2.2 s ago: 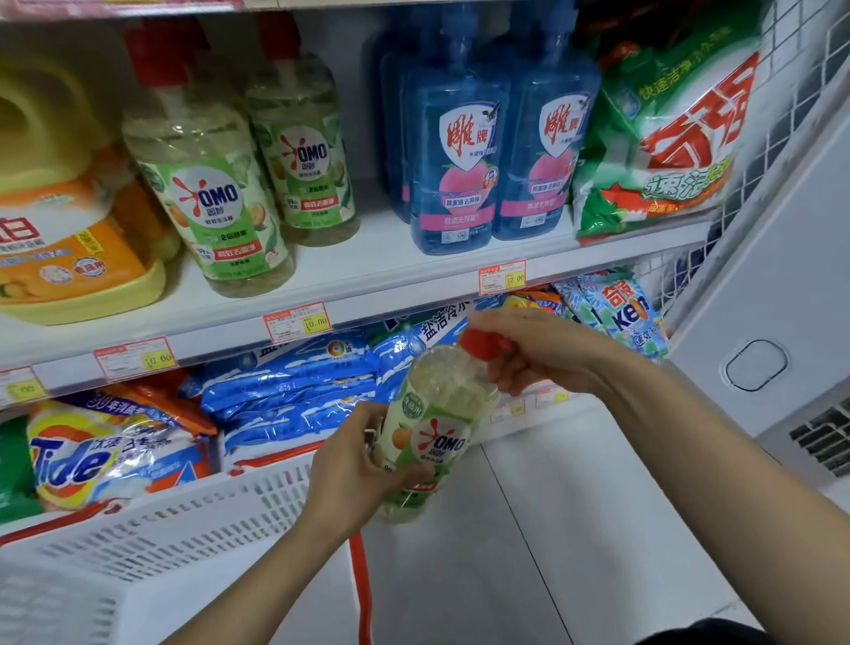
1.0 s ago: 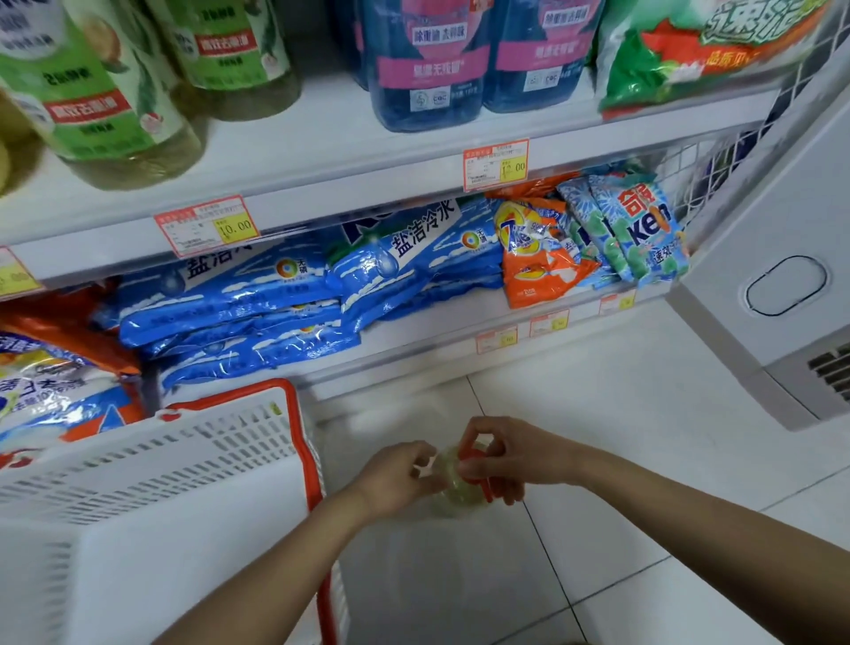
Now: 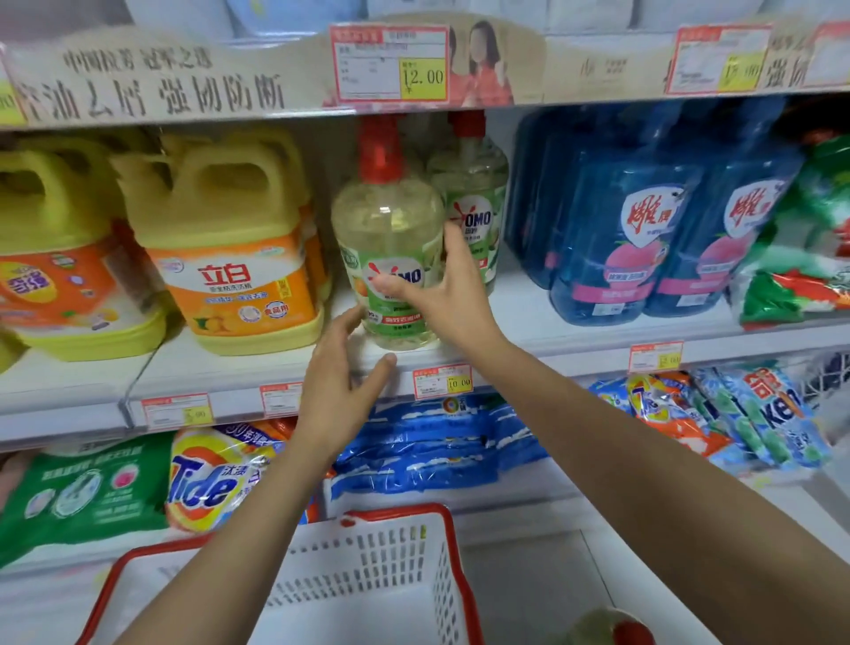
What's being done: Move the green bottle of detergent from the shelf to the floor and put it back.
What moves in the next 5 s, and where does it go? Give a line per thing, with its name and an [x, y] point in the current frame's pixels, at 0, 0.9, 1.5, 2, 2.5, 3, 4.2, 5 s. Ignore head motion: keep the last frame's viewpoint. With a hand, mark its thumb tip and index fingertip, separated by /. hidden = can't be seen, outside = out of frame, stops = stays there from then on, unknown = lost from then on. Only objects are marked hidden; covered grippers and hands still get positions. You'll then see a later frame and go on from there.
green OMO detergent bottle with red pump: [608, 630] [608, 630] [608, 630] [608, 630] [608, 630] [608, 630] outside outside
green OMO detergent bottle with red pump: [390, 253] [564, 440] [613, 464] [628, 480] [613, 507] [574, 543] outside outside
left hand: [394, 351]/[367, 302] [577, 478]/[569, 470] [648, 535]/[633, 498] [670, 560]/[627, 499] [586, 358]/[580, 335] [581, 491]/[547, 475] outside outside
right hand: [375, 279]/[419, 232] [618, 403]/[557, 404] [666, 433]/[641, 400] [648, 429]/[638, 391] [626, 523]/[618, 425] [586, 587]/[554, 473] outside/[626, 644] outside

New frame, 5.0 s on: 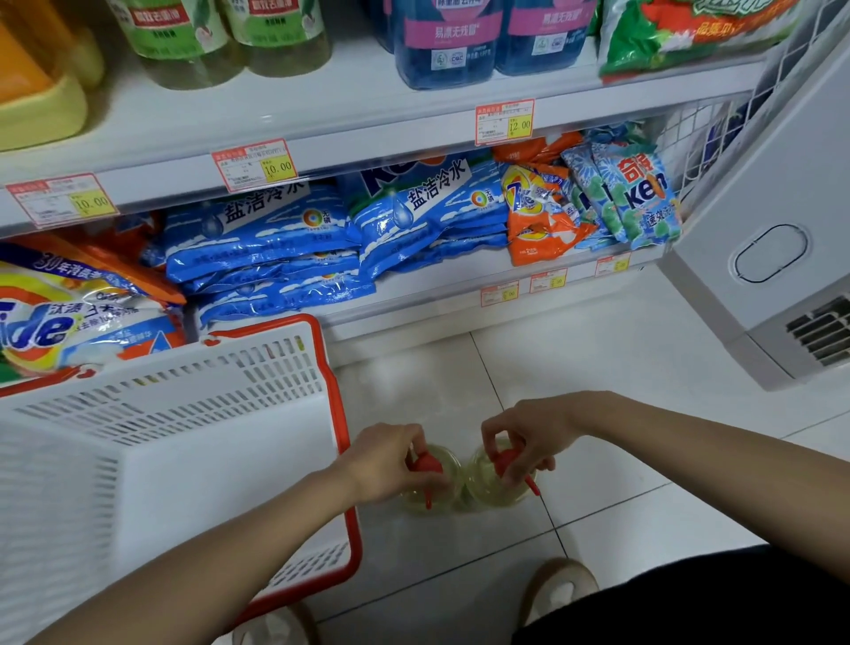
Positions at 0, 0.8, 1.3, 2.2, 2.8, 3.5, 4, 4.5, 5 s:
green OMO detergent bottle with red pump: [497, 476] [500, 449] stops
green OMO detergent bottle with red pump: [276, 29] [276, 29] outside outside [483, 208] [489, 228] [473, 243] [451, 266] [458, 300]
left hand: [450, 478]/[422, 456] [370, 289]/[372, 261] [206, 177]/[168, 104] [223, 51]/[242, 32] [467, 236]/[435, 192] [463, 271]/[477, 268] [421, 213]/[424, 211] [455, 303]/[422, 248] [457, 358]/[423, 301]
right hand: [502, 482]/[493, 454] [428, 341]/[430, 322] outside [247, 38]/outside [498, 171]/[472, 188] [474, 165]/[538, 148] [476, 187]/[487, 168] [545, 44]/[478, 105] [486, 231]/[491, 254]

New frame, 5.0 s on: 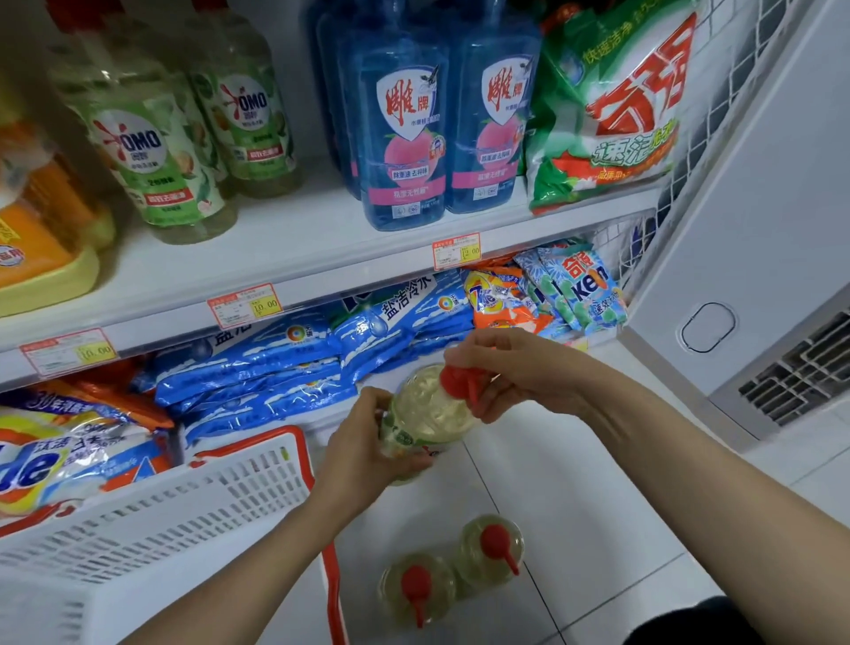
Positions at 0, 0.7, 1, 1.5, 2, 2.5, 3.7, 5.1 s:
green OMO detergent bottle with red pump: [428, 415] [464, 490] [459, 496] [460, 487] stops
green OMO detergent bottle with red pump: [146, 140] [146, 140] [146, 140] [146, 140] [152, 144] [176, 165] [418, 364] [373, 471]
left hand: [433, 464]/[399, 413] [427, 580]/[432, 554] [425, 583]/[414, 564] [164, 304]/[138, 257] [159, 315]/[146, 268] [165, 277]/[128, 221] [418, 415]/[443, 382] [364, 413]/[345, 445]
right hand: [443, 359]/[452, 372] [448, 465]/[465, 469] [441, 470]/[457, 473] [244, 225]/[250, 194] [119, 176]/[178, 128] [152, 214]/[185, 89] [427, 304]/[446, 309] [443, 476]/[436, 445]

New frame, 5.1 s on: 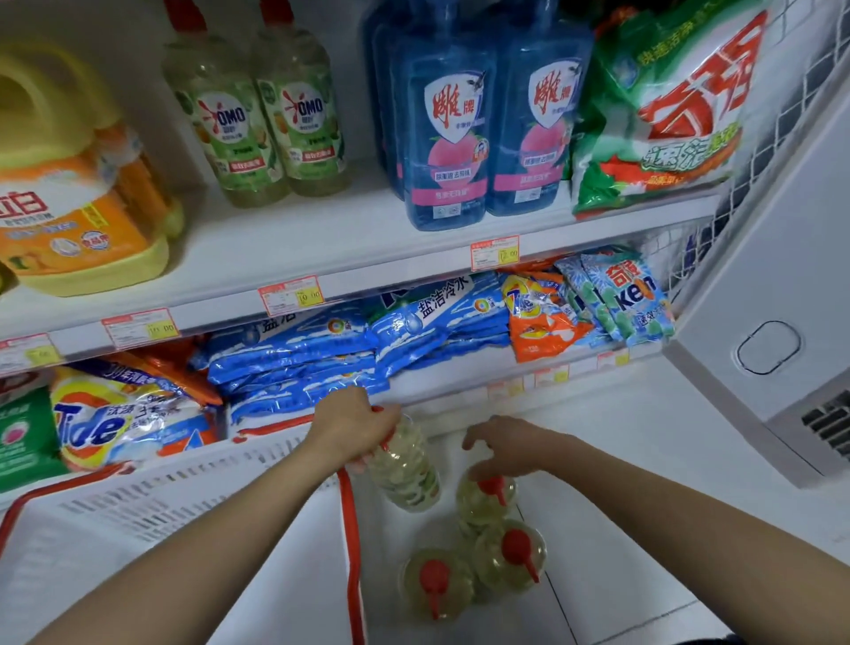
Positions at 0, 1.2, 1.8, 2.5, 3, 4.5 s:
green OMO detergent bottle with red pump: [398, 461] [423, 508] [408, 507] hidden hidden [404, 514]
green OMO detergent bottle with red pump: [300, 109] [300, 109] [300, 109] [297, 110] [294, 124] [457, 344]
left hand: [394, 405]/[374, 433] [447, 508]/[435, 485] [425, 494]/[418, 475] [258, 312]/[241, 259] [255, 311]/[240, 259] [439, 363]/[464, 358]
right hand: [467, 474]/[463, 444] [475, 480]/[476, 469] [465, 483]/[468, 473] [278, 145]/[345, 115] [266, 153]/[310, 133] [464, 315]/[485, 292]

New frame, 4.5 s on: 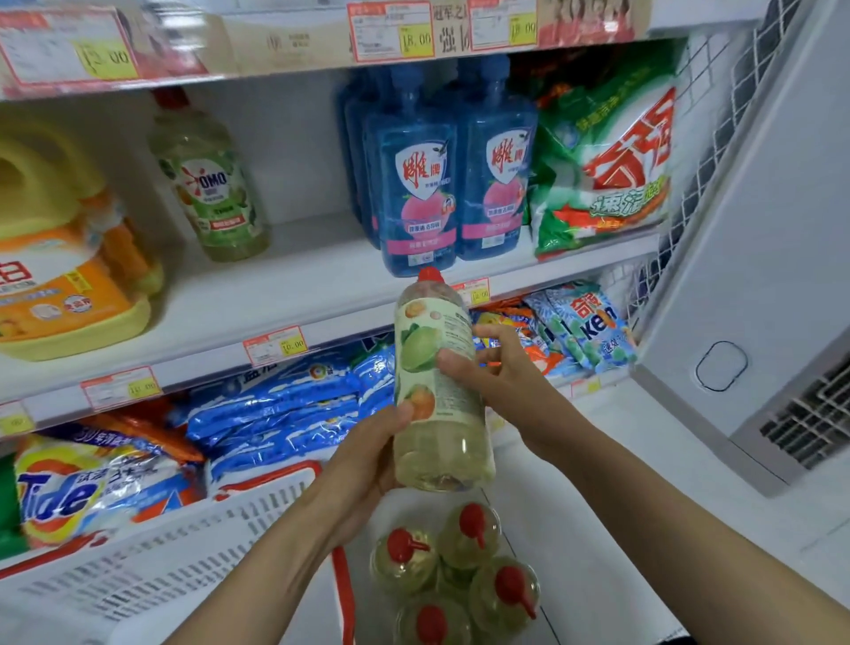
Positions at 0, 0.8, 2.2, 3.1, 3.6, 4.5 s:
green OMO detergent bottle with red pump: [440, 386] [396, 382] [289, 179] [285, 180] [281, 174] [281, 174]
green OMO detergent bottle with red pump: [209, 184] [209, 184] [211, 187] [215, 203] [232, 234] [411, 383]
left hand: [424, 405]/[446, 397] [378, 385]/[401, 407] [228, 212]/[191, 192] [247, 229]/[193, 207] [227, 221]/[235, 241] [442, 435]/[392, 403]
right hand: [445, 358]/[462, 334] [405, 372]/[406, 329] [268, 216]/[313, 152] [263, 217]/[311, 154] [252, 249]/[271, 213] [422, 333]/[442, 343]

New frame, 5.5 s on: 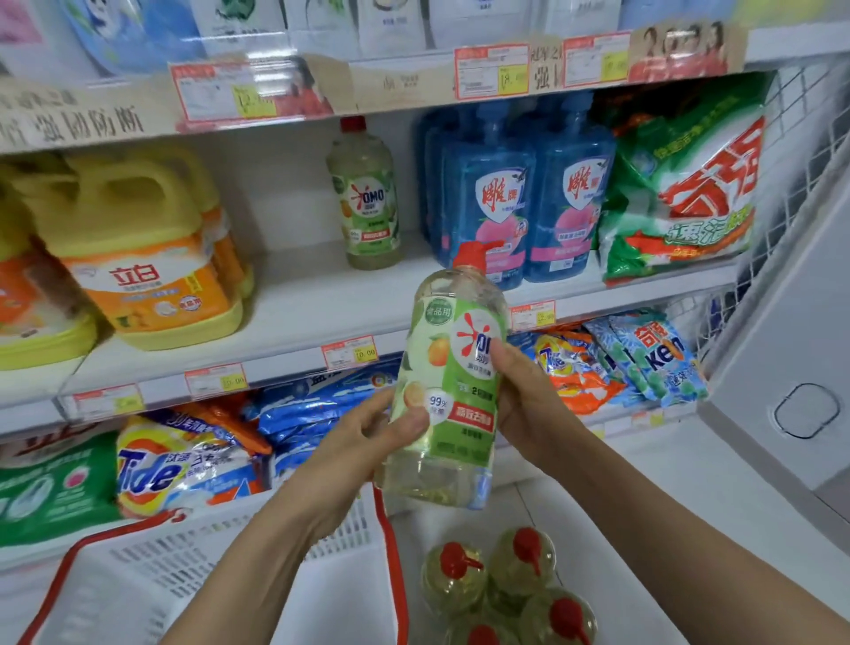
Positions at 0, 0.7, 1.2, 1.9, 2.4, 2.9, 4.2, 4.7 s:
green OMO detergent bottle with red pump: [454, 575] [454, 575] [454, 575] hidden hidden hidden [407, 551] [305, 532]
green OMO detergent bottle with red pump: [449, 383] [424, 370] [363, 368] [294, 216] [302, 208] [303, 199] [298, 206] [298, 206]
left hand: [432, 420]/[429, 390] [434, 432]/[408, 376] [396, 391]/[368, 364] [310, 228]/[289, 221] [313, 224]/[283, 206] [319, 241]/[293, 221] [359, 619]/[364, 550] [305, 577]/[277, 476]
right hand: [476, 347]/[452, 349] [435, 359]/[441, 338] [414, 344]/[399, 295] [358, 239]/[391, 200] [361, 239]/[392, 194] [361, 238]/[390, 192] [395, 512]/[398, 496] [301, 467]/[304, 458]

